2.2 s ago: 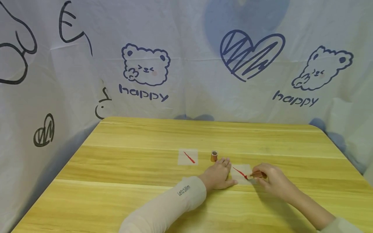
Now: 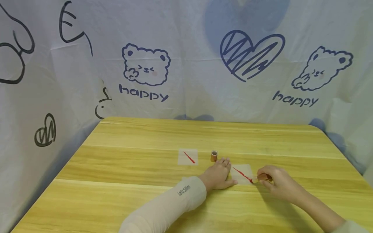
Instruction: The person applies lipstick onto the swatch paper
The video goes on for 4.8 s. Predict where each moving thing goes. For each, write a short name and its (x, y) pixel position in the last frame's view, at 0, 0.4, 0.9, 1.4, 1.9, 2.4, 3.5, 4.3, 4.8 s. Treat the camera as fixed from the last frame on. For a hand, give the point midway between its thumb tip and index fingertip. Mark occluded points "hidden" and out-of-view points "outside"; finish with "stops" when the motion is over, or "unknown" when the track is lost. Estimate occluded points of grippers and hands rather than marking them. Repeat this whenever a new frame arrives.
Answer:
gold tube of red lipstick: (261, 178) (262, 178) (264, 174) (262, 166) (259, 161) (252, 155) (220, 166) (214, 171) (212, 171)
right hand: (253, 176) (254, 176) (254, 172) (255, 164) (255, 159) (248, 154) (220, 166) (214, 171) (208, 173)

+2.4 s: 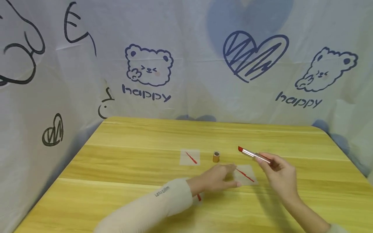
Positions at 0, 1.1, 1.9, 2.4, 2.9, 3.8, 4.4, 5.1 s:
gold tube of red lipstick: (255, 156) (223, 166) (216, 172) (214, 172) (214, 175) stops
left hand: (234, 171) (210, 165) (212, 165) (210, 163) (211, 164) stops
right hand: (251, 155) (223, 167) (217, 172) (211, 174) (209, 177) stops

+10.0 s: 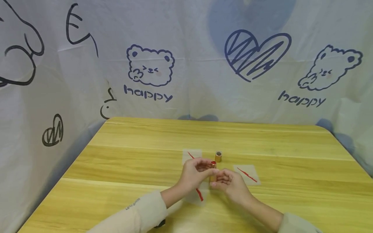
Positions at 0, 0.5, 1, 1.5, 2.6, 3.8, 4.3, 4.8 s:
gold tube of red lipstick: (213, 177) (214, 176) (213, 177) (213, 176) (213, 177) (213, 177) (213, 176) (218, 167)
left hand: (213, 164) (215, 165) (214, 165) (213, 165) (213, 165) (212, 165) (213, 163) (214, 154)
right hand: (209, 177) (211, 177) (210, 178) (210, 177) (210, 178) (209, 177) (209, 176) (214, 170)

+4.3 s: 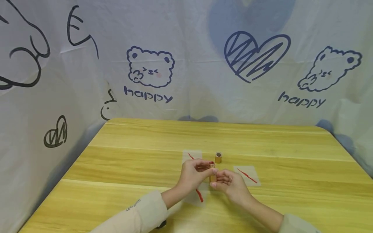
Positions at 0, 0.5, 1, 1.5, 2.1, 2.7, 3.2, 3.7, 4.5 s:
gold tube of red lipstick: (213, 177) (218, 168) (225, 166) stops
gold lipstick cap: (219, 157) (219, 157) (219, 157) (219, 157) (218, 156) (218, 156) (215, 152) (212, 157) (209, 162)
left hand: (212, 164) (214, 155) (214, 149) (217, 149) (218, 156) (217, 158) (216, 154) (214, 160) (209, 164)
right hand: (209, 177) (214, 171) (220, 169) stops

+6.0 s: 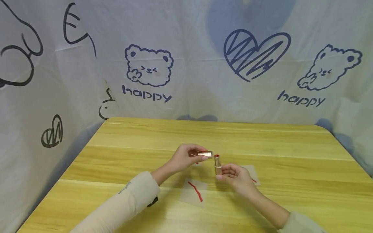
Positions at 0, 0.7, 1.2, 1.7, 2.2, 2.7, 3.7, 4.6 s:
gold tube of red lipstick: (218, 168) (217, 168) (217, 169) (219, 168) (217, 168) (218, 168) (218, 158) (217, 157)
gold lipstick cap: (205, 154) (206, 154) (209, 153) (212, 154) (213, 157) (214, 159) (217, 148) (218, 148)
left hand: (205, 153) (205, 152) (208, 149) (209, 147) (211, 149) (214, 151) (216, 146) (217, 146)
right hand: (215, 170) (214, 171) (214, 170) (216, 168) (214, 168) (214, 166) (215, 159) (214, 156)

